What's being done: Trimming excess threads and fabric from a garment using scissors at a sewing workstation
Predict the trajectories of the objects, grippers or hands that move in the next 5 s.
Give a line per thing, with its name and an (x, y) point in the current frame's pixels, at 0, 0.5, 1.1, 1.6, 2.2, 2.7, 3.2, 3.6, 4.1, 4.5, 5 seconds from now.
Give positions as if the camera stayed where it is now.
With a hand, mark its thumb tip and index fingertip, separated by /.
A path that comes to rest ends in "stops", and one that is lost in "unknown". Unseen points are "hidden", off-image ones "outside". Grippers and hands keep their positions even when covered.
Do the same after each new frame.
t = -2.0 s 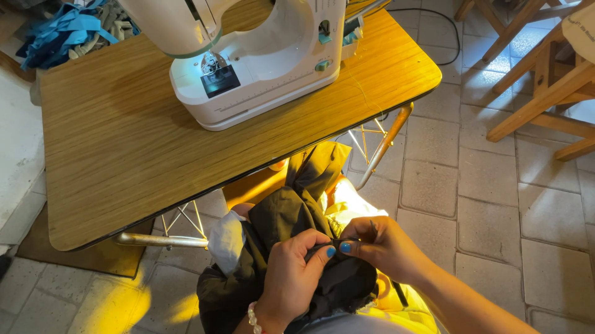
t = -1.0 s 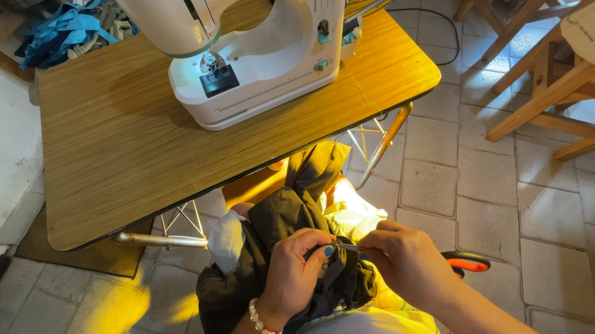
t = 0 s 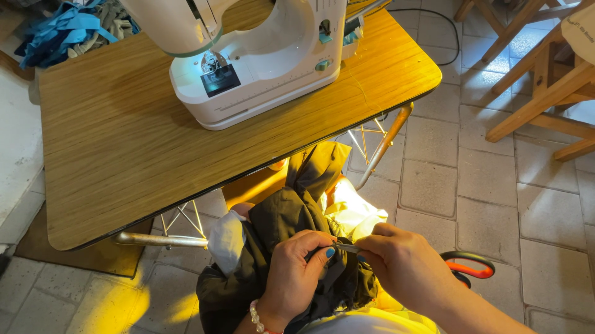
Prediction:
black and red scissors: (416, 260) (417, 260) (417, 258) (417, 256) (392, 278) (388, 274) (412, 250) (412, 256) stops
right hand: (362, 251)/(359, 255) (369, 264)/(352, 248) (360, 251)/(365, 255) (360, 252)/(365, 257) (338, 251)/(338, 244) (340, 238)/(341, 236) (360, 247)/(355, 247) (355, 251)/(361, 255) (353, 249)/(361, 256) (364, 259)/(353, 251) (355, 251)/(364, 256)

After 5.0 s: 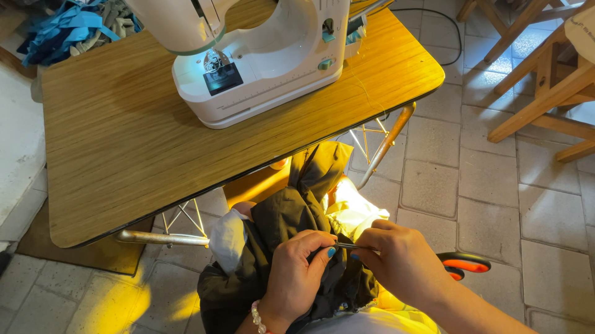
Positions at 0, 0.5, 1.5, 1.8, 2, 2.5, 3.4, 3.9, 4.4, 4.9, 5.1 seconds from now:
dark olive garment: (286, 225) (286, 226) (292, 223) (294, 223) (304, 239) (306, 246) (294, 250) (298, 241) (302, 238) (285, 262) (278, 260)
black and red scissors: (413, 256) (414, 256) (392, 271) (397, 268) (400, 267) (399, 268) (375, 278) (405, 235) (393, 227) (336, 222) (320, 217)
left hand: (330, 248)/(337, 246) (332, 249)/(338, 245) (310, 243)/(314, 247) (322, 245)/(326, 244) (301, 242)/(306, 243) (287, 242)/(293, 241) (278, 250)/(291, 241) (264, 233)/(270, 224) (245, 246)/(239, 216) (249, 313)/(239, 305) (223, 310)/(201, 289)
right hand: (357, 251)/(365, 256) (353, 250)/(363, 256) (345, 233)/(346, 241) (338, 245)/(339, 247) (352, 238)/(352, 241) (356, 231)/(358, 239) (320, 315)/(296, 304) (362, 197)/(358, 192) (366, 185)/(355, 176) (292, 251)/(252, 241) (269, 249)/(265, 246)

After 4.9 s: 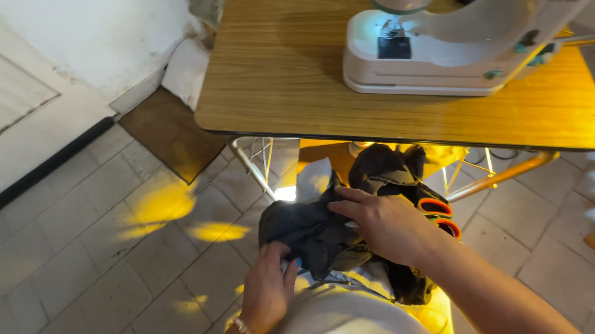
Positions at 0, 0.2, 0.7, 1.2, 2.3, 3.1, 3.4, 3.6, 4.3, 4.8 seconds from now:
dark olive garment: (349, 234) (340, 230) (348, 244) (400, 216) (410, 213) (405, 208) (404, 210) (415, 208) stops
black and red scissors: (423, 218) (410, 207) (448, 256) (492, 311) (523, 296) (459, 275) (504, 276) (540, 277) (518, 298) (517, 295)
left hand: (293, 263)/(287, 252) (266, 250)/(256, 224) (294, 182)/(296, 188) (402, 232)/(389, 228) (437, 265)/(448, 263) (443, 252)/(437, 253) (438, 250)/(432, 252) (434, 251)/(431, 250) (429, 251)/(432, 251) (429, 251)/(433, 251)
right hand: (366, 226)/(334, 201) (347, 215)/(343, 210) (448, 314)/(473, 331) (454, 275)/(454, 283) (491, 264)/(489, 265) (443, 225)/(446, 220) (450, 238)/(461, 214) (503, 269)/(503, 220) (454, 270)/(460, 254) (445, 267)/(451, 258)

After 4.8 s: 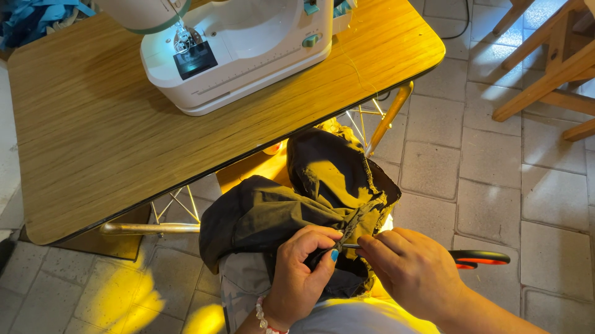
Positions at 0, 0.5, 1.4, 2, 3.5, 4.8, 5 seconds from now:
black and red scissors: (428, 254) (426, 254) (412, 264) (404, 270) (393, 244) (440, 236) (418, 261)
left hand: (332, 252)/(335, 251) (332, 251)/(335, 252) (330, 259)/(333, 250) (324, 270)/(337, 265) (305, 240)/(314, 235) (334, 245)/(338, 239) (334, 243)/(336, 237)
right hand: (359, 254)/(362, 242) (357, 254)/(359, 241) (356, 243)/(347, 224) (366, 232)/(347, 232) (355, 233)/(351, 233) (444, 211)/(432, 194) (401, 272)/(396, 263)

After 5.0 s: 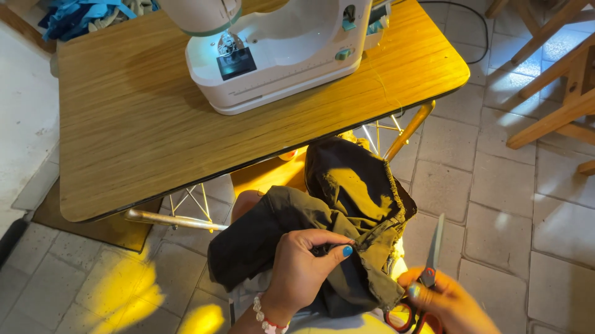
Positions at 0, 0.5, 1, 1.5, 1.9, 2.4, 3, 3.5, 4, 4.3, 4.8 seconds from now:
dark olive garment: (321, 221) (319, 219) (319, 219) (319, 219) (320, 219) (319, 219) (321, 219) (320, 216) (308, 225) stops
black and red scissors: (428, 276) (458, 231) (409, 256) (394, 253) (391, 253) (391, 254) (388, 254) (403, 224) (390, 245) (382, 245) (378, 249)
left hand: (350, 248)/(352, 243) (345, 247)/(345, 246) (349, 255)/(348, 246) (352, 254)/(347, 246) (350, 250)/(346, 243) (348, 249)/(344, 252) (346, 252)/(346, 248) (336, 249)/(339, 237) (320, 255)/(314, 248) (315, 252)/(315, 248) (325, 259)/(322, 251)
right hand: (411, 286)/(405, 276) (461, 270)/(430, 235) (448, 279)/(423, 254) (439, 271)/(407, 249) (433, 273)/(399, 247) (428, 271)/(403, 253) (432, 273)/(393, 245) (410, 261)/(416, 240) (431, 259)/(396, 233) (424, 258)/(389, 233) (418, 261)/(384, 241)

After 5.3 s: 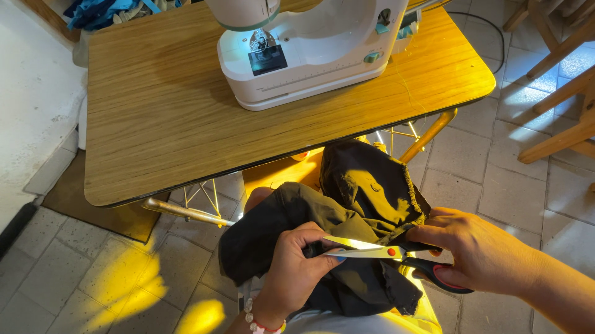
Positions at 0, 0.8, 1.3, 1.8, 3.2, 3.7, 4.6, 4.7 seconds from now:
black and red scissors: (395, 252) (398, 249) (392, 252) (390, 254) (388, 256) (387, 255) (391, 249) (407, 235)
right hand: (431, 268)/(401, 245) (426, 265)/(405, 242) (425, 265)/(400, 246) (427, 267)/(396, 244) (422, 271)/(397, 250) (414, 271)/(394, 247) (407, 275)/(399, 248) (405, 267)/(403, 244)

